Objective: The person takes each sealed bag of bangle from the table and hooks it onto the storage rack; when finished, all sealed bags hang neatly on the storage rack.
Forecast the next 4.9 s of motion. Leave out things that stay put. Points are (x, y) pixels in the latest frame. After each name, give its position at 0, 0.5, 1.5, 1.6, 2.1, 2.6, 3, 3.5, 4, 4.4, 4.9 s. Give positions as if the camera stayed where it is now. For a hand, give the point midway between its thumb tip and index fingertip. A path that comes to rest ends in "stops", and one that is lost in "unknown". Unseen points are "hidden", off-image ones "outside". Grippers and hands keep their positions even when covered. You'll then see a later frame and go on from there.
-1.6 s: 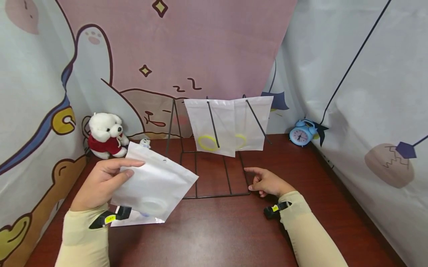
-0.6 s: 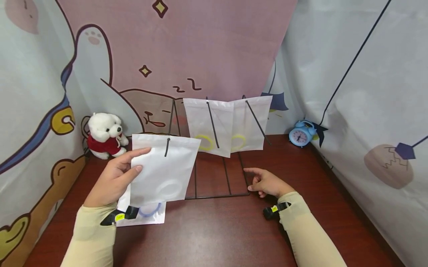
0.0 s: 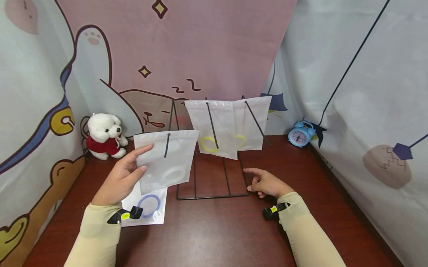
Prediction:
sealed bag with white bangle: (165, 161) (172, 156) (171, 159) (171, 157) (170, 149) (170, 141) (168, 137) (169, 133) (172, 130) stops
left hand: (154, 157) (162, 164) (167, 175) (166, 173) (162, 168) (160, 162) (159, 161) (158, 162) (154, 162) (146, 161) (136, 165)

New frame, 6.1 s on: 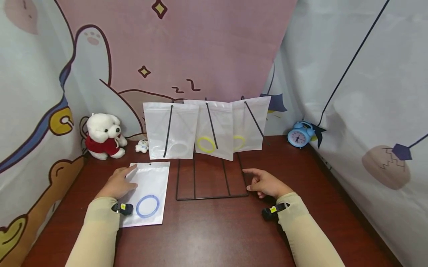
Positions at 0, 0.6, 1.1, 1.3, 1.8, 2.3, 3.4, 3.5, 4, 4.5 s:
sealed bag with blue bangle: (144, 193) (143, 193) (143, 193) (143, 192) (141, 191) (139, 192) (147, 202) (148, 202) (151, 197) (155, 198)
left hand: (140, 176) (140, 176) (140, 176) (140, 175) (134, 171) (132, 168) (146, 167) (147, 166) (148, 162) (154, 164)

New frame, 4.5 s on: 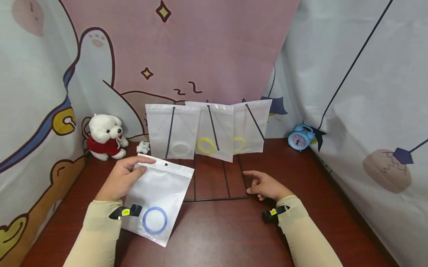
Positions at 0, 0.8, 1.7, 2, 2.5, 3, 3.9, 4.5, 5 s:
sealed bag with blue bangle: (158, 198) (162, 189) (166, 182) (168, 181) (168, 177) (172, 174) (178, 177) (176, 174) (173, 163)
left hand: (155, 165) (152, 168) (150, 161) (152, 161) (153, 158) (159, 163) (169, 183) (168, 183) (168, 174)

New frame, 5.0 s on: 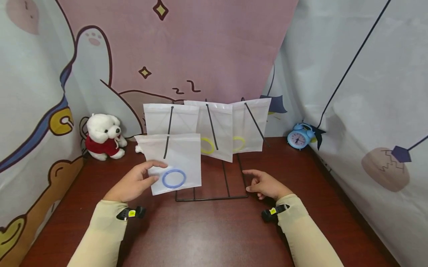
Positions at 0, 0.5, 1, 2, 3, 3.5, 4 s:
sealed bag with blue bangle: (172, 162) (170, 157) (171, 156) (171, 148) (170, 137) stops
left hand: (167, 174) (165, 167) (166, 164) (164, 162) (156, 158) stops

